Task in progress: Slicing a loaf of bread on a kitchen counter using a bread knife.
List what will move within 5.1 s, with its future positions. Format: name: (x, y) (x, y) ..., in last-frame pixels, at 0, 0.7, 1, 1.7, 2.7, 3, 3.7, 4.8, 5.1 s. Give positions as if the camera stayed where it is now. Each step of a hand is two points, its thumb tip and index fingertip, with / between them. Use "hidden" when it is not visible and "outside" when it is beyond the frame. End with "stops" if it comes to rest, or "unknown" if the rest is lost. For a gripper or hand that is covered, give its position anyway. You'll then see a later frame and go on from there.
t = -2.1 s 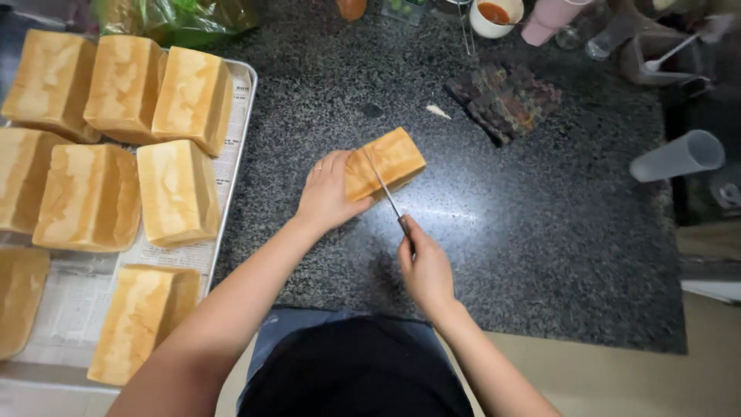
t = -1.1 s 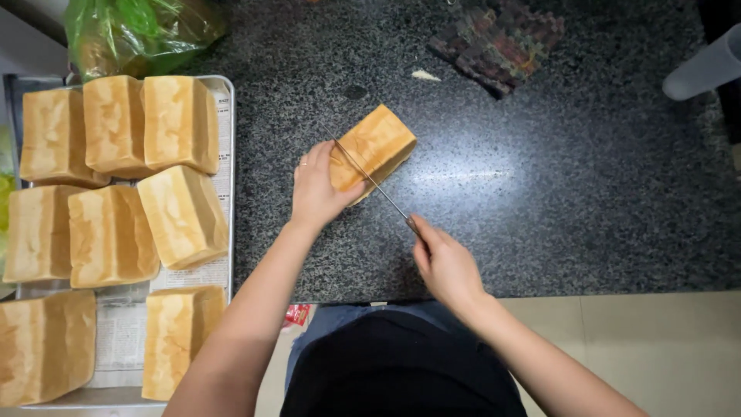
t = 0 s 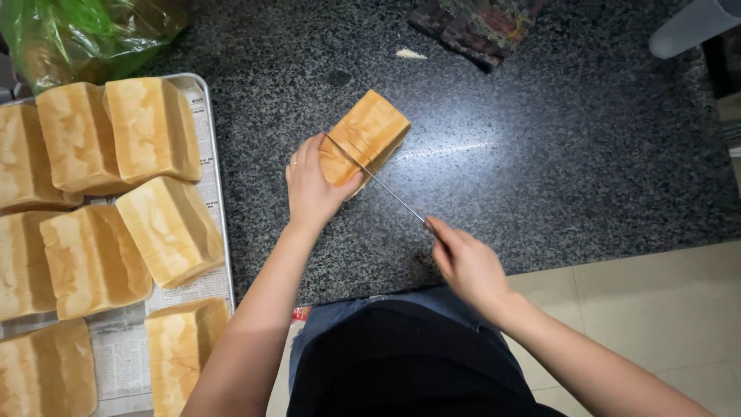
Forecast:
bread knife with dark handle: (383, 186) (383, 186) (368, 170) (372, 170) (355, 156) (369, 172) (371, 172) (353, 156) (366, 166)
left hand: (360, 181)/(323, 136) (363, 181)/(326, 137) (363, 180)/(326, 135) (357, 184)/(332, 144) (353, 184)/(333, 148) stops
right hand: (437, 248)/(429, 222) (430, 240)/(421, 216) (407, 214)/(401, 191) (418, 224)/(410, 200) (396, 209)/(391, 186) (417, 233)/(411, 208) (417, 228)/(410, 203) (396, 210)/(389, 186) (408, 224)/(403, 198)

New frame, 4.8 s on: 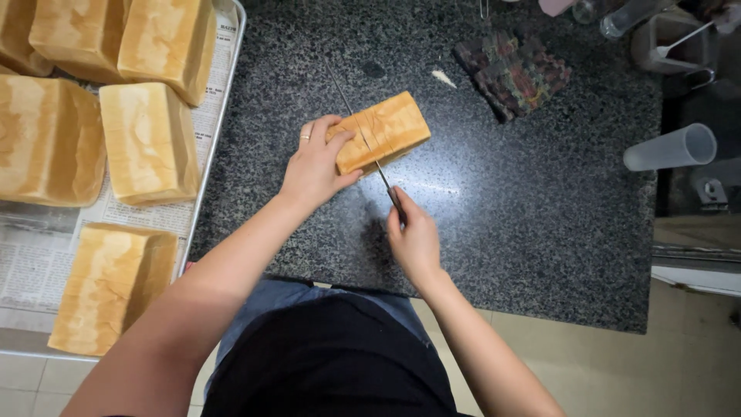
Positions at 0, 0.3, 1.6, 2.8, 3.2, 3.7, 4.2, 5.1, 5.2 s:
bread knife with dark handle: (369, 148) (377, 162) (380, 170) (371, 151) (378, 166) (380, 172) (371, 152) (380, 172) (379, 169)
right hand: (393, 211)/(393, 187) (399, 228)/(401, 202) (406, 238)/(405, 216) (392, 211)/(393, 191) (403, 233)/(403, 211) (408, 240)/(408, 218) (394, 215)/(396, 194) (406, 240)/(406, 217) (402, 233)/(402, 210)

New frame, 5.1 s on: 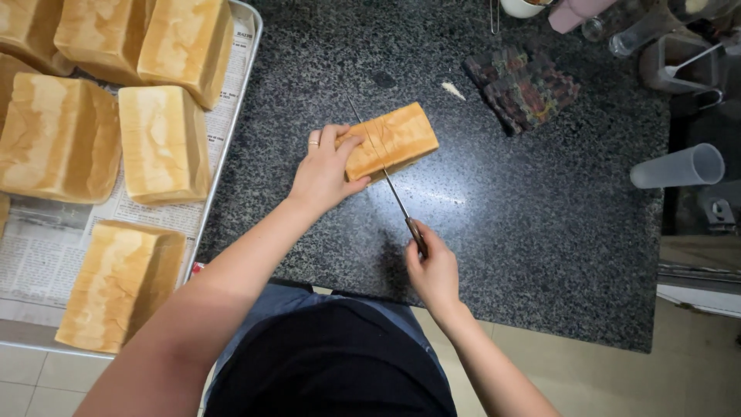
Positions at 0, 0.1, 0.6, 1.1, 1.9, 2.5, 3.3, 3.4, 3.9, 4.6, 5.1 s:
bread knife with dark handle: (388, 177) (386, 174) (387, 172) (377, 149) (381, 162) (378, 155) (376, 155) (374, 152) (388, 182) (389, 187) (375, 153)
right hand: (411, 245)/(412, 223) (408, 238)/(409, 216) (410, 237)/(409, 215) (398, 211)/(398, 191) (403, 225)/(403, 204) (398, 211)/(398, 192) (397, 213)/(397, 192) (395, 210)/(395, 189) (413, 250)/(413, 228) (413, 255)/(415, 230) (398, 216)/(398, 194)

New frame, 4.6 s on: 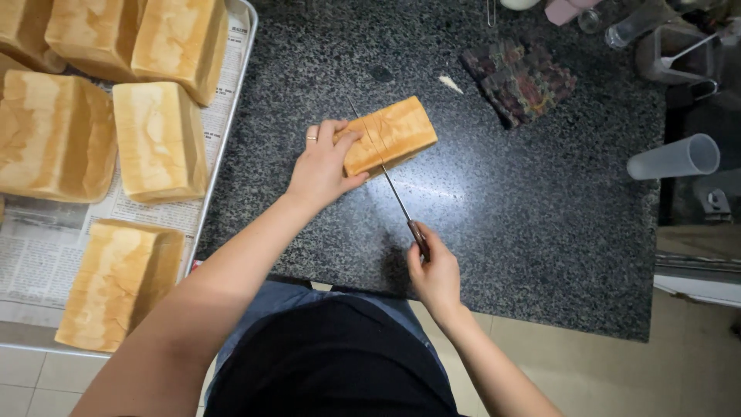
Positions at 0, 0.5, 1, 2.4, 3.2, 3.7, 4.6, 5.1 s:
bread knife with dark handle: (389, 181) (374, 147) (383, 164) (390, 180) (396, 191) (372, 141) (374, 147) (383, 168)
right hand: (414, 249)/(416, 223) (398, 210)/(398, 188) (406, 228)/(409, 204) (416, 247)/(416, 225) (421, 255)/(421, 234) (394, 198)/(394, 182) (396, 204)/(396, 187) (403, 232)/(406, 214)

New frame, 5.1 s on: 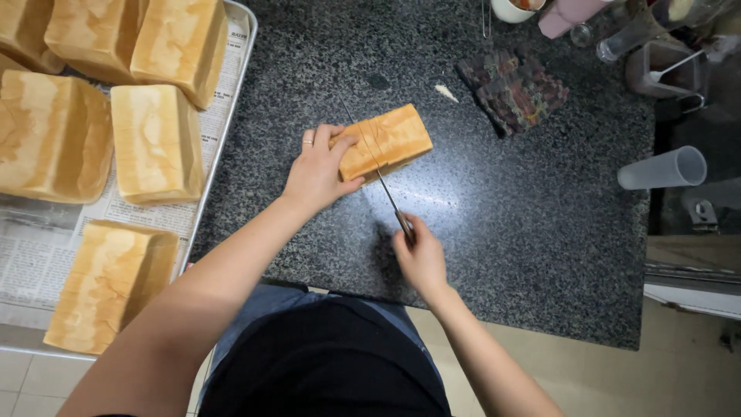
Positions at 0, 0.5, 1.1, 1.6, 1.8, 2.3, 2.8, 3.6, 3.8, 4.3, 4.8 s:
bread knife with dark handle: (377, 171) (383, 186) (370, 157) (375, 164) (372, 157) (380, 175) (385, 187) (381, 181) (382, 183) (379, 180) (369, 169)
left hand: (356, 182)/(352, 143) (357, 184)/(352, 144) (357, 183)/(353, 143) (358, 183)/(352, 144) (357, 183)/(352, 143) (357, 183)/(352, 144) (357, 184)/(352, 144) (356, 184)/(351, 145) (358, 185)/(352, 145) (348, 189)/(342, 155) (343, 187)/(339, 166)
right hand: (397, 235)/(400, 217) (406, 250)/(407, 231) (388, 216)/(391, 199) (394, 224)/(398, 209) (390, 215)/(393, 199) (401, 233)/(404, 215) (407, 248)/(408, 228) (405, 245)/(405, 225) (404, 245)/(404, 224) (401, 240)/(400, 217) (388, 229)/(389, 206)

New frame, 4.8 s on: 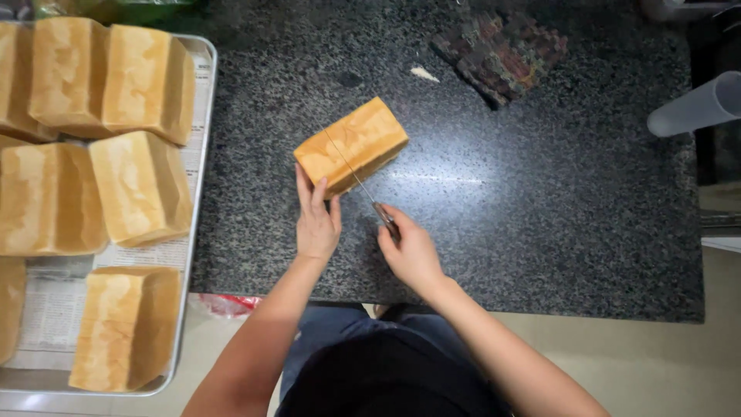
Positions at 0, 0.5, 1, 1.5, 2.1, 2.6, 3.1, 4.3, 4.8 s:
bread knife with dark handle: (353, 175) (360, 183) (376, 201) (356, 178) (353, 174) (377, 205) (361, 178) (380, 199) (355, 167)
right hand: (382, 233)/(382, 208) (387, 235)/(386, 212) (412, 263)/(408, 239) (378, 226)/(379, 197) (378, 223)/(378, 197) (407, 260)/(404, 233) (388, 231)/(387, 205) (409, 258)/(408, 232) (379, 223)/(383, 195)

